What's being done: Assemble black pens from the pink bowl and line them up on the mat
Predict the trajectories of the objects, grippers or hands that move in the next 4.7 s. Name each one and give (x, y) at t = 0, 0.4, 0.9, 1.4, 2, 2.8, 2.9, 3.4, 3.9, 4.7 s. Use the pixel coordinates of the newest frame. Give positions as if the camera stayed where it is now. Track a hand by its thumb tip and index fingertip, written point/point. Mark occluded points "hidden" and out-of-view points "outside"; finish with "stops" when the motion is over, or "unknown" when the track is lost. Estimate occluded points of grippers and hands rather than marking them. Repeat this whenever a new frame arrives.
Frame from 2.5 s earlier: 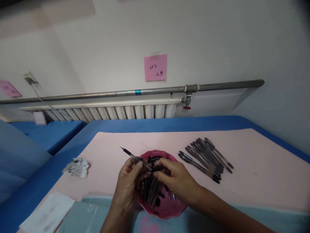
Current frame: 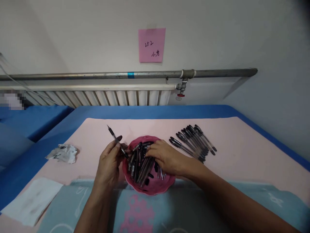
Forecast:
black pen: (119, 142) (119, 142) (120, 144) (122, 143) (135, 145) (149, 152) stops
left hand: (122, 142)/(122, 138) (123, 145)/(125, 139) (124, 145)/(127, 140) (125, 146)/(127, 140) (137, 149)/(140, 149) (149, 153)/(151, 160) (149, 152)/(149, 161) (149, 153)/(151, 159) stops
right hand: (155, 156)/(149, 162) (166, 151)/(166, 158) (168, 156)/(168, 163) (166, 165)/(163, 172) (156, 141)/(153, 144) (157, 135)/(156, 133) (156, 136)/(156, 131) (154, 136)/(154, 130) (153, 138)/(153, 136) (153, 138)/(154, 138)

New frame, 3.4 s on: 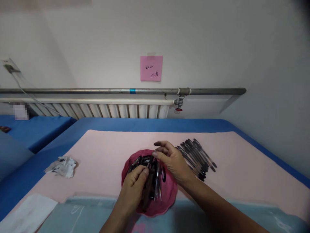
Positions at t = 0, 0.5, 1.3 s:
right hand: (154, 151)/(154, 145) (153, 153)/(153, 151) (152, 153)/(153, 153)

